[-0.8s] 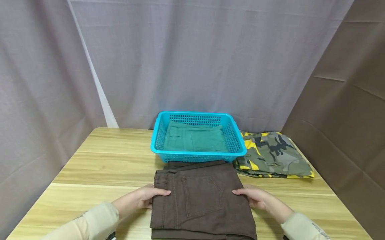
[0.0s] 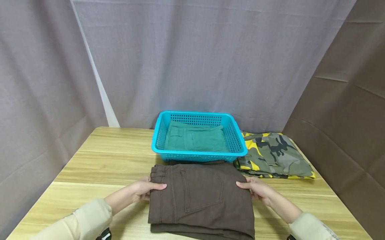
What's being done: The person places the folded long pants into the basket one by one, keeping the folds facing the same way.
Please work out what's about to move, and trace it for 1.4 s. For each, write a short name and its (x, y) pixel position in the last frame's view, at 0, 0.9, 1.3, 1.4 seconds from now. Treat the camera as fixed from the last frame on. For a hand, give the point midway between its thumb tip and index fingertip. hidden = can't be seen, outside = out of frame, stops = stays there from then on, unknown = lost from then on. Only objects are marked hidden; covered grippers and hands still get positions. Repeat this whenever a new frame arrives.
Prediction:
folded brown pants: (202, 199) (199, 188) (200, 176) hidden
left hand: (174, 184) (169, 170) (169, 158) unknown
right hand: (240, 183) (241, 168) (244, 157) unknown

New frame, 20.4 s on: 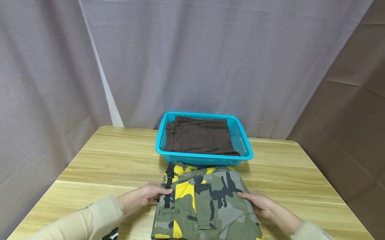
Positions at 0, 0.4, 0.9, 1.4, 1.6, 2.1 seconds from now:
left hand: (179, 192) (177, 189) (178, 185) (177, 178) (177, 178) unknown
right hand: (242, 194) (244, 193) (248, 189) (254, 183) (255, 182) unknown

